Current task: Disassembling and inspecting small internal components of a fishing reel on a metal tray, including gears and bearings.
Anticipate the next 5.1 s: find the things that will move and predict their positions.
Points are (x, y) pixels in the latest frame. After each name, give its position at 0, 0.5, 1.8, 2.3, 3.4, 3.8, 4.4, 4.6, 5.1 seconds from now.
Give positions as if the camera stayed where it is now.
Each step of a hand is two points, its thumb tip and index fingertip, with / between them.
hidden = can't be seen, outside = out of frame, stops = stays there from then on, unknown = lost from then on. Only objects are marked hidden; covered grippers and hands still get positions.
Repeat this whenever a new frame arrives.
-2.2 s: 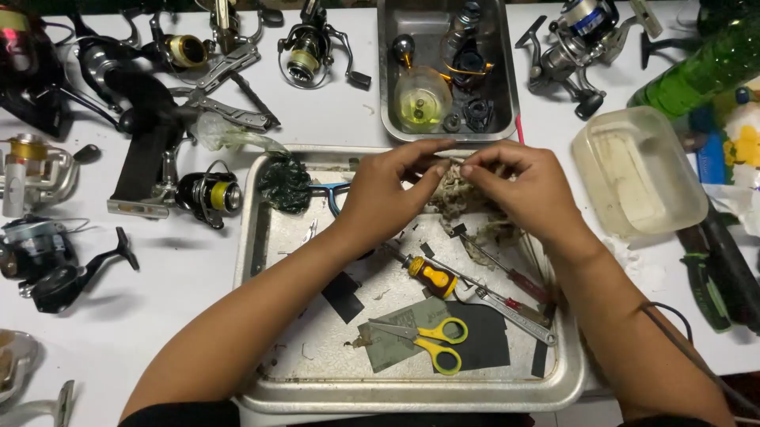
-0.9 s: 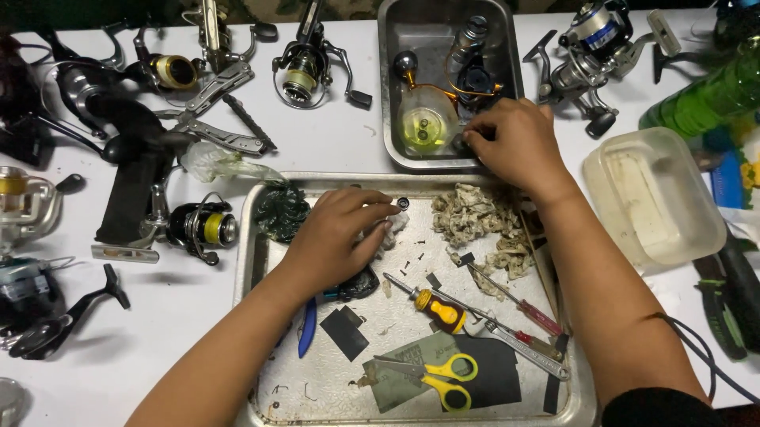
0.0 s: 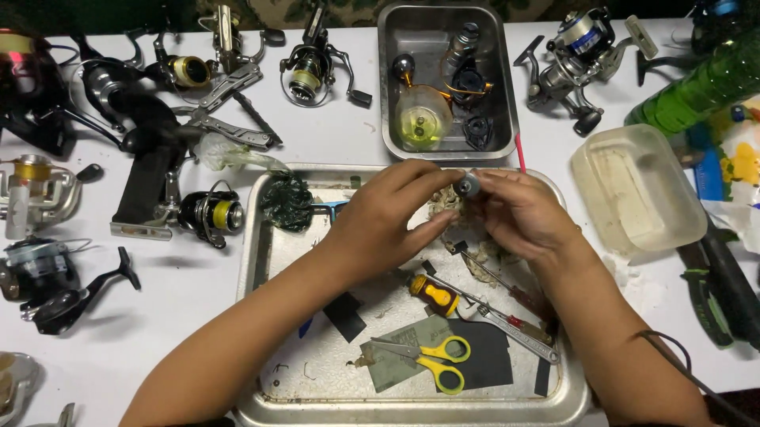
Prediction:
round gray metal gear with shaft: (468, 186) (455, 195) (441, 195) (437, 194) (436, 194) (396, 161) stops
left hand: (451, 211)/(460, 175) (455, 209)/(458, 180) (445, 215)/(448, 186) (434, 205)/(443, 187) (435, 198)/(441, 189) (389, 157)/(398, 157) (403, 172)/(405, 149) stops
right hand: (483, 175)/(466, 178) (461, 195)/(442, 191) (454, 193)/(452, 197) (448, 204)/(451, 195) (447, 199)/(447, 195) (445, 213)/(440, 204) (462, 239)/(475, 243) (464, 257)/(473, 248) (461, 242)/(448, 239)

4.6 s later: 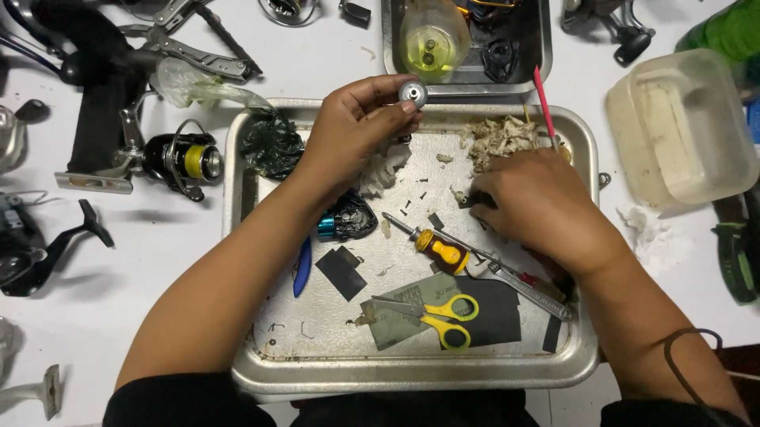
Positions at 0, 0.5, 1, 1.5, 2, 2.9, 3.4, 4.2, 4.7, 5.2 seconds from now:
round gray metal gear with shaft: (412, 94) (411, 94) (411, 97) (413, 99) (433, 119) (454, 137) (462, 148) (456, 136) (444, 125) (453, 134)
small gray-green sandpaper scrap: (435, 219) (435, 219) (433, 221) (452, 178) (474, 127) (463, 125) (467, 133) (467, 124) (476, 116) (463, 132)
small black sandpaper scrap: (474, 199) (470, 208) (467, 217) (464, 226) stops
left hand: (413, 110)/(414, 82) (413, 109)/(416, 82) (413, 112)/(415, 83) (413, 114)/(415, 86) (434, 139)/(435, 103) (447, 154)/(448, 121) (457, 158)/(464, 130) (449, 143)/(452, 112) (437, 135)/(440, 100) (444, 144)/(445, 118)
right hand: (477, 211)/(487, 201) (477, 195)/(461, 191) (441, 226)/(432, 212) (460, 216)/(454, 209) (473, 140)/(474, 120) (462, 136)/(461, 126) (470, 140)/(465, 141) (479, 126)/(471, 131) (482, 128)/(484, 121) (465, 139)/(467, 128)

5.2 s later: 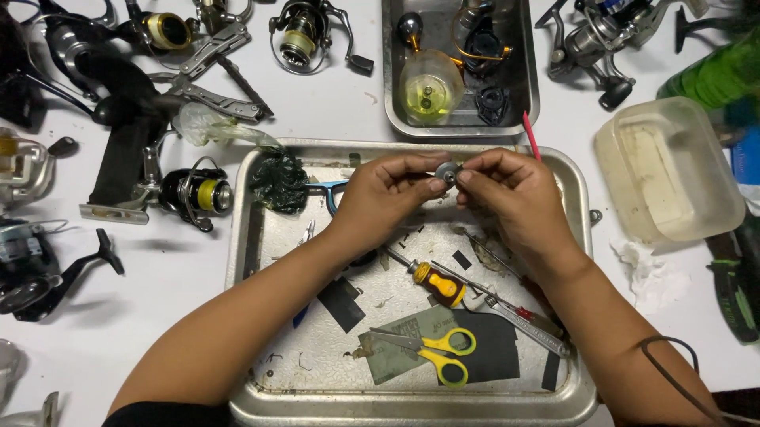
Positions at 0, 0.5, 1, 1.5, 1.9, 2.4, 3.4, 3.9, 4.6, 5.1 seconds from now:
round gray metal gear with shaft: (448, 173) (456, 166) (449, 176) (447, 175) (443, 172) (445, 177) (440, 179) (435, 173) (387, 118) (387, 121)
small gray-green sandpaper scrap: (457, 171) hidden hidden hidden hidden hidden (448, 202) stops
left hand: (440, 182)/(441, 158) (446, 186)/(442, 145) (439, 182)/(443, 161) (435, 175)/(442, 156) (432, 176)/(436, 153) (439, 183)/(443, 165) (431, 186)/(435, 169) (424, 178)/(426, 162) (376, 126)/(380, 106) (374, 128)/(377, 108)
right hand: (459, 178)/(461, 167) (469, 168)/(469, 160) (455, 178)/(455, 168) (454, 180)/(455, 169) (453, 179)/(452, 168) (448, 186)/(447, 175) (467, 188)/(472, 172) (510, 153)/(505, 156) (445, 184)/(439, 177) (430, 193)/(433, 183)

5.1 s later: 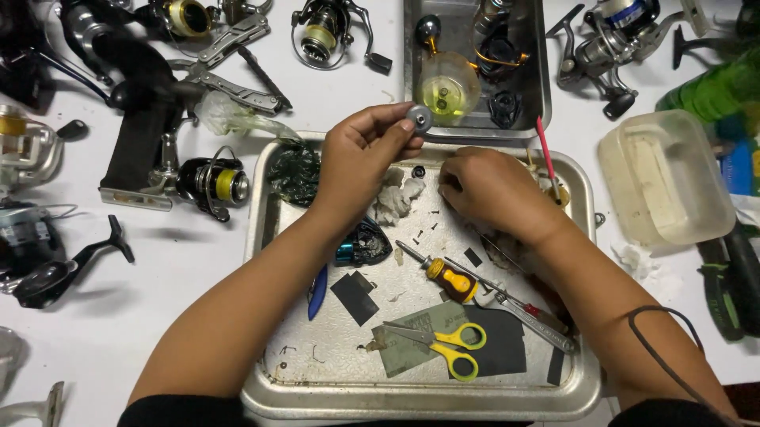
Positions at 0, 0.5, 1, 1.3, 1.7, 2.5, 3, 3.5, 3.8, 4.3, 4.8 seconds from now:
round gray metal gear with shaft: (418, 119) (419, 119) (422, 124) (424, 130) (431, 136) (459, 170) (463, 173) (467, 176) (465, 176) (471, 178) (462, 177)
small gray-green sandpaper scrap: (464, 201) (464, 201) (464, 201) (464, 201) (463, 202) (469, 165) stops
left hand: (407, 125)/(407, 105) (407, 126)/(409, 109) (411, 133)/(415, 115) (414, 136)/(415, 121) (420, 141)/(420, 125) (448, 175)/(451, 156) (455, 180)/(456, 162) (457, 177)/(466, 164) (455, 175)/(464, 162) (460, 177)/(468, 162) (462, 169)/(459, 159)
right hand: (448, 192)/(450, 182) (473, 152)/(478, 143) (504, 98)/(496, 87) (482, 185)/(481, 176) (472, 207)/(475, 193) (478, 174)/(482, 166) (481, 179)/(481, 163) (477, 181)/(475, 172) (475, 177)/(471, 171) (479, 169)/(473, 171) (467, 182)/(462, 171)

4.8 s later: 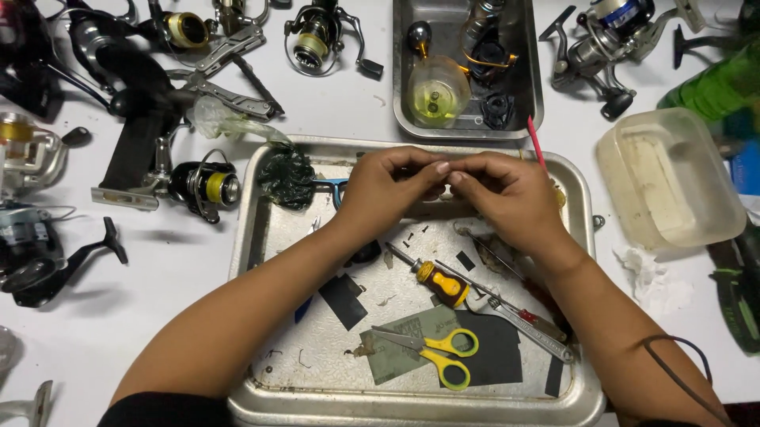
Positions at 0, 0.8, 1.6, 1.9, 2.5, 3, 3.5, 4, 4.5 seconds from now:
round gray metal gear with shaft: (446, 176) (451, 176) (452, 174) (456, 166) (458, 171) (462, 166) (462, 167) (457, 173) (464, 162)
small gray-green sandpaper scrap: (456, 164) (452, 165) (452, 162) (453, 159) (454, 158) (454, 159) (455, 159) (452, 161) (440, 149)
left hand: (445, 167)/(444, 158) (443, 172)/(447, 163) (442, 161)/(448, 156) (447, 163)/(455, 150) (452, 160)/(455, 156) (453, 165)/(455, 159) (456, 163)/(457, 163) (447, 160)/(452, 165) (435, 151)/(440, 148)
right hand: (451, 180)/(446, 169) (459, 171)/(456, 162) (458, 175)/(456, 160) (465, 169)/(464, 154) (464, 172)/(462, 156) (468, 168)/(465, 154) (472, 168)/(469, 153) (467, 171)/(464, 156) (476, 161)/(471, 149)

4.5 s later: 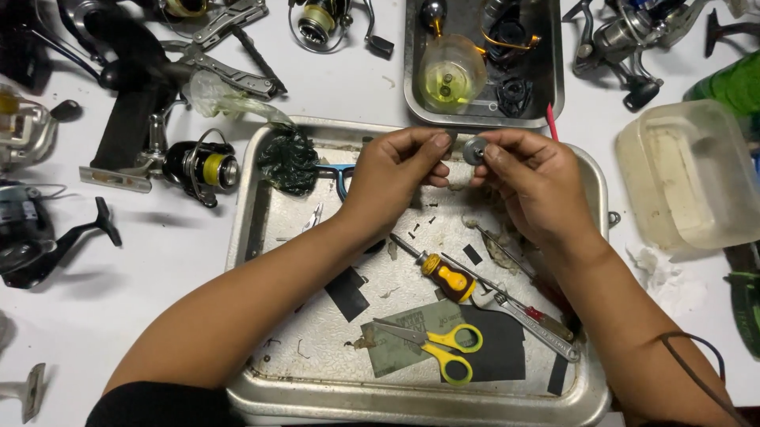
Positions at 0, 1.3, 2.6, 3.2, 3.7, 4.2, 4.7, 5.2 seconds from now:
small gray-green sandpaper scrap: (451, 136) (463, 146) (458, 147) (471, 140) (466, 147) (465, 142) (456, 136) (467, 139)
left hand: (445, 138)/(451, 135) (460, 156)/(464, 139) (455, 149)/(465, 156) (465, 150)/(470, 144) (465, 154)/(467, 147) (460, 143)/(466, 145) (452, 138)/(456, 137) (467, 148)/(465, 136)
right hand: (488, 151)/(483, 137) (483, 156)/(480, 132) (473, 170)/(472, 150) (485, 158)/(486, 143) (486, 156)/(484, 143) (482, 162)/(483, 146) (495, 153)/(490, 138) (490, 151)/(492, 117)

